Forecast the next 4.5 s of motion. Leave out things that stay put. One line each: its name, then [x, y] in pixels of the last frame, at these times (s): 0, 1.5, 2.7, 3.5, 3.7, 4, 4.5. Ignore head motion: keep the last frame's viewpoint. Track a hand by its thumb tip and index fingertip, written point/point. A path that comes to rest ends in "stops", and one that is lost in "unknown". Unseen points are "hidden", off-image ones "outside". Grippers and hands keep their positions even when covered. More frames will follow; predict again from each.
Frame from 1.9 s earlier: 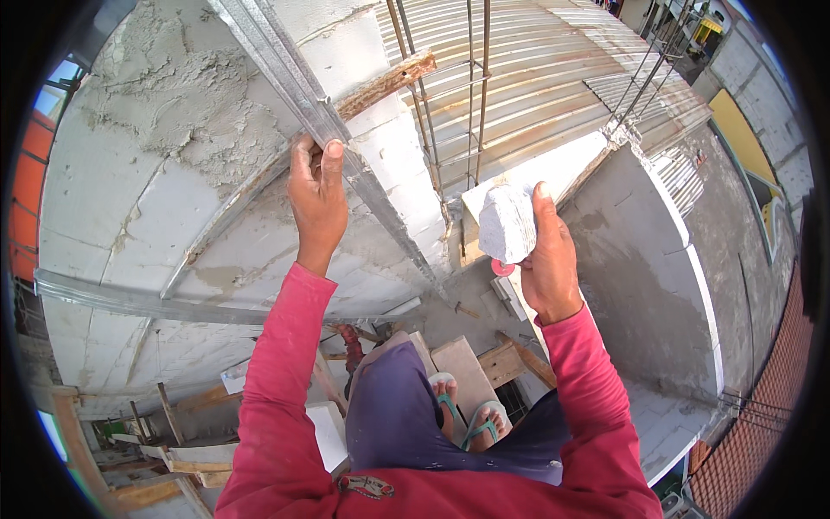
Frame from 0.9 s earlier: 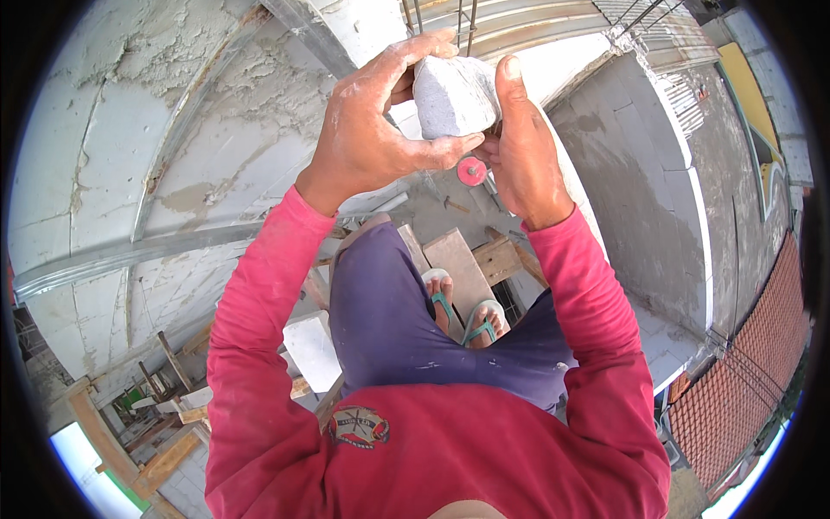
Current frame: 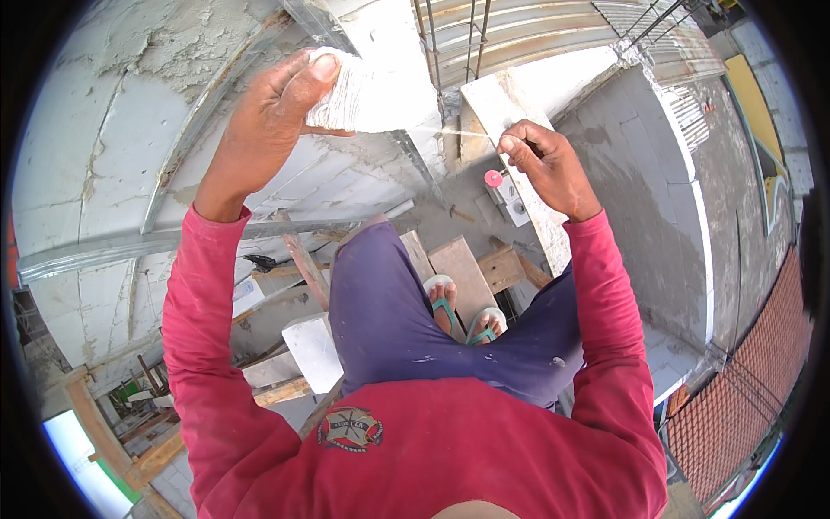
long metal channel bar: [335, 36] [408, 103] [435, 118] [441, 235] [498, 282] hidden hidden
white block wound with string: [340, 93] [296, 137] [290, 75] hidden hidden hidden [424, 235]
pink plumb bob: [493, 179] [452, 197] [487, 198] hidden hidden hidden hidden
left hand: [326, 61]/[355, 70] [262, 100]/[280, 94] [298, 11]/[291, 12] [416, 245]/[422, 196] [422, 249]/[446, 203] [432, 272]/[461, 230] [445, 261]/[465, 216]
right hand: [502, 142]/[503, 156] [379, 131]/[385, 89] [413, 139]/[435, 119] [432, 222]/[460, 184] [467, 262]/[502, 201] unknown

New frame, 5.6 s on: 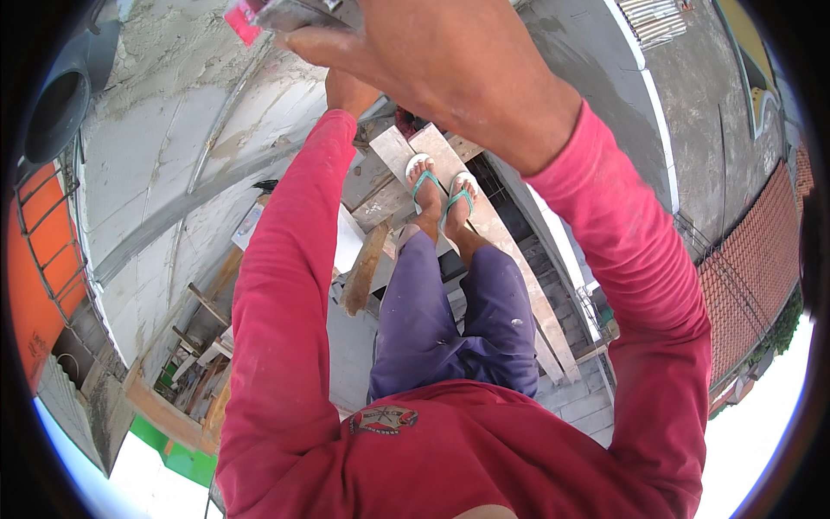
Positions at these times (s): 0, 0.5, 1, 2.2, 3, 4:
long metal channel bar: [311, 13] [317, 9] [321, 7] [350, 12] [349, 20] [360, 9]
white block wound with string: hidden [347, 30] [327, 30] [342, 30] [343, 37] [349, 26]
pink plumb bob: hidden hidden [422, 54] [457, 55] [446, 50] [455, 48]
left hand: [399, 64]/[383, 39] [373, 30]/[345, 16] [356, 24]/[333, 13] [367, 20]/[348, 10] [371, 23]/[351, 13] [375, 11]/outside
right hand: [317, 31]/outside outside [418, 88]/[420, 82] [384, 20]/[381, 34] [389, 22]/[389, 35] [387, 10]/[382, 19]

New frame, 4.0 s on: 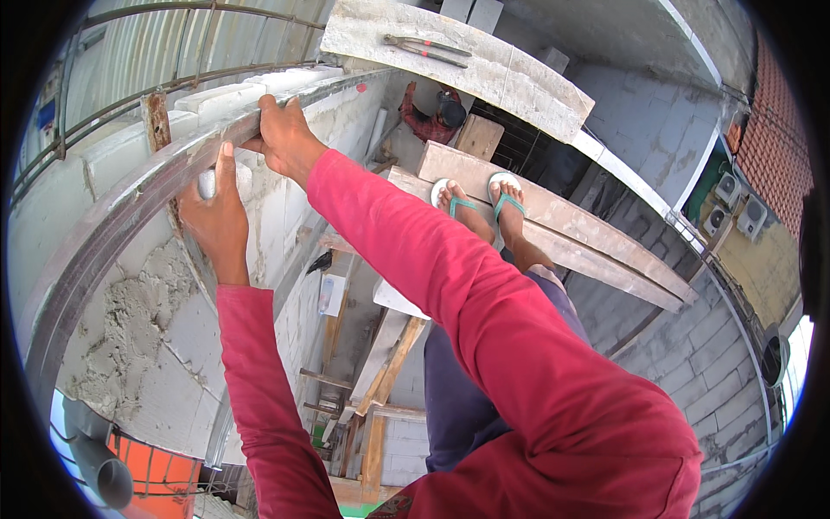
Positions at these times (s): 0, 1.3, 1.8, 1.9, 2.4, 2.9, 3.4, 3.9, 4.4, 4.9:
long metal channel bar: [227, 135] [251, 190] [227, 180] [223, 178] [266, 259] [293, 294] [319, 295] [328, 301] [335, 304] [335, 316]
white block wound with string: [223, 183] [243, 255] [223, 244] [220, 245] [281, 316] [323, 355] [338, 369] [347, 374] [357, 376] [354, 389]
pink plumb bob: [362, 87] [358, 124] [362, 113] [360, 106] [364, 115] [362, 182] [368, 175] [373, 168] hidden hidden
left hand: [226, 146]/[205, 144] [233, 235]/[210, 230] [208, 215]/[192, 218] [203, 213]/[190, 216] [254, 296]/[234, 281] [277, 347]/[300, 338] [292, 360]/[315, 349] [302, 367]/[331, 359] [316, 368]/[335, 361] [315, 384]/[337, 376]
right hand: [261, 100]/[273, 103] [291, 140]/[271, 142] [261, 130]/[276, 140] [256, 129]/[273, 139] [283, 189]/[315, 197] [298, 234]/[334, 224] [323, 247]/[341, 242] [326, 247]/[347, 248] [333, 251]/[359, 246] [333, 268]/[358, 260]

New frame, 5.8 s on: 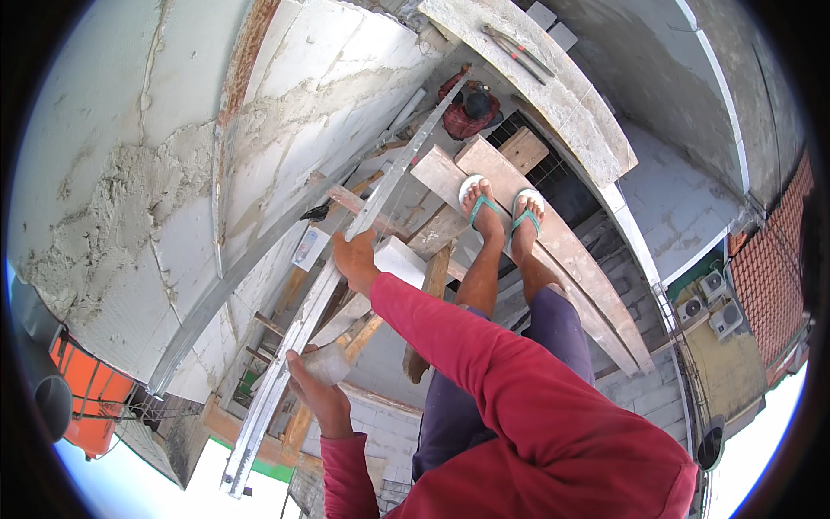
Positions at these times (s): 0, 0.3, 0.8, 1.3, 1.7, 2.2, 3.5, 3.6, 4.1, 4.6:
long metal channel bar: [324, 283] [324, 289] [332, 283] [335, 274] [328, 259] [363, 248] [329, 178] [324, 178] [314, 164] [316, 165]
white block wound with string: [326, 365] [325, 366] [333, 360] [336, 355] [320, 356] hidden [283, 285] [280, 284] [259, 278] [261, 282]
pink plumb bob: hidden hidden hidden hidden [400, 149] [405, 146] [454, 101] [450, 96] [433, 72] [439, 82]
left hand: [284, 355]/[311, 351] [288, 356]/[313, 352] [296, 351]/[320, 346] [299, 345]/[319, 338] [297, 342]/[296, 324] [346, 332]/[311, 300] [260, 289]/[218, 245] [254, 287]/[213, 244] [231, 274]/[191, 230] [235, 277]/[194, 234]
right hand: [335, 234]/[362, 232] [337, 237]/[365, 237] [341, 229]/[367, 230] [345, 220]/[366, 223] [354, 204]/[344, 203] [395, 174]/[372, 183] [375, 125]/[346, 127] [371, 123]/[342, 125] [366, 110]/[335, 111] [367, 111]/[337, 113]

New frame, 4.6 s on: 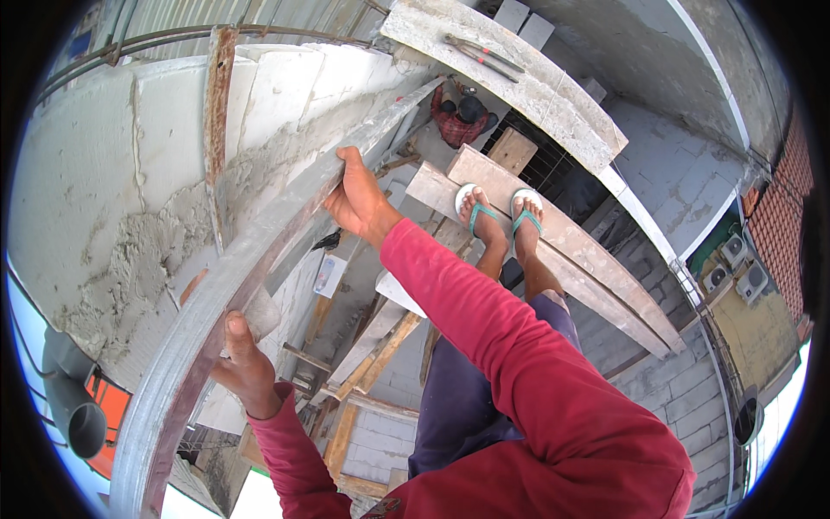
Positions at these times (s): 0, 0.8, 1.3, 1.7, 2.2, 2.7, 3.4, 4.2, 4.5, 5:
long metal channel bar: [296, 208] [303, 209] [312, 203] [293, 197] [266, 173] [249, 147] [249, 145] [257, 151] [255, 168] [273, 211]
white block wound with string: [258, 315] [273, 308] [291, 299] [270, 291] [233, 273] [193, 261] [198, 246] [204, 258] [213, 275] [244, 316]
pink plumb bob: [385, 113] [397, 126] [406, 114] [407, 105] [391, 103] [377, 94] [392, 79] [378, 98] [374, 100] [380, 116]
left hand: [234, 314]/[199, 281] [252, 306]/[221, 275] [275, 287]/[238, 261] [243, 283]/[210, 252] [200, 257]/[196, 250] [163, 254]/[142, 232] [158, 223]/[165, 222] [166, 249]/[168, 236] [178, 268]/[176, 255] [212, 317]/[197, 310]
right hand: [338, 148]/[313, 153] [344, 145]/[321, 152] [355, 134]/[338, 141] [350, 121]/[330, 136] [328, 107]/[327, 119] [312, 91]/[296, 107] [315, 86]/[297, 101] [320, 101]/[314, 108] [318, 110]/[325, 113] [317, 144]/[346, 145]

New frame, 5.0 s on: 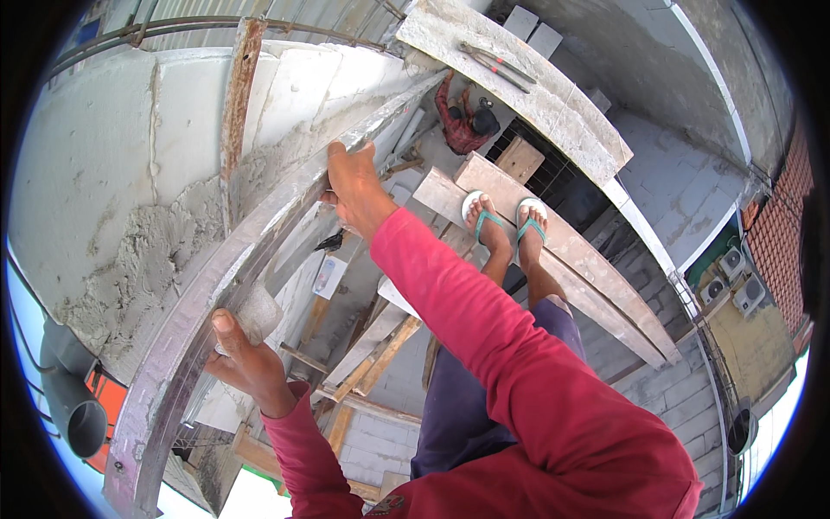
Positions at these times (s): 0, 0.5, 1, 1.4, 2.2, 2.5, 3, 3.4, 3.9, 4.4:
long metal channel bar: [288, 210] [290, 218] [295, 211] [297, 216] [383, 279] [387, 290] [378, 287] [363, 283] [354, 263] [351, 261]
white block wound with string: [254, 315] [255, 330] [261, 330] [264, 339] hidden hidden [373, 407] [356, 406] [341, 398] [338, 397]
pink plumb bob: [401, 121] [407, 136] [398, 145] hidden hidden hidden [397, 151] hidden hidden hidden
left hand: [222, 315]/[205, 308] [216, 325]/[237, 332] [212, 332]/[237, 333] [228, 339]/[212, 335] [374, 391]/[349, 371] [378, 408]/[350, 391] [363, 415]/[332, 395] [344, 417]/[313, 395] [325, 414]/[280, 382] [323, 411]/[276, 378]
right hand: [333, 145]/[360, 147] [376, 158]/[386, 154] [350, 130]/[366, 140] [340, 142]/[352, 149] [388, 204]/[400, 194] [390, 221]/[403, 207] [381, 219]/[393, 205] [375, 208]/[389, 193] [369, 180]/[385, 170] [368, 179]/[383, 168]

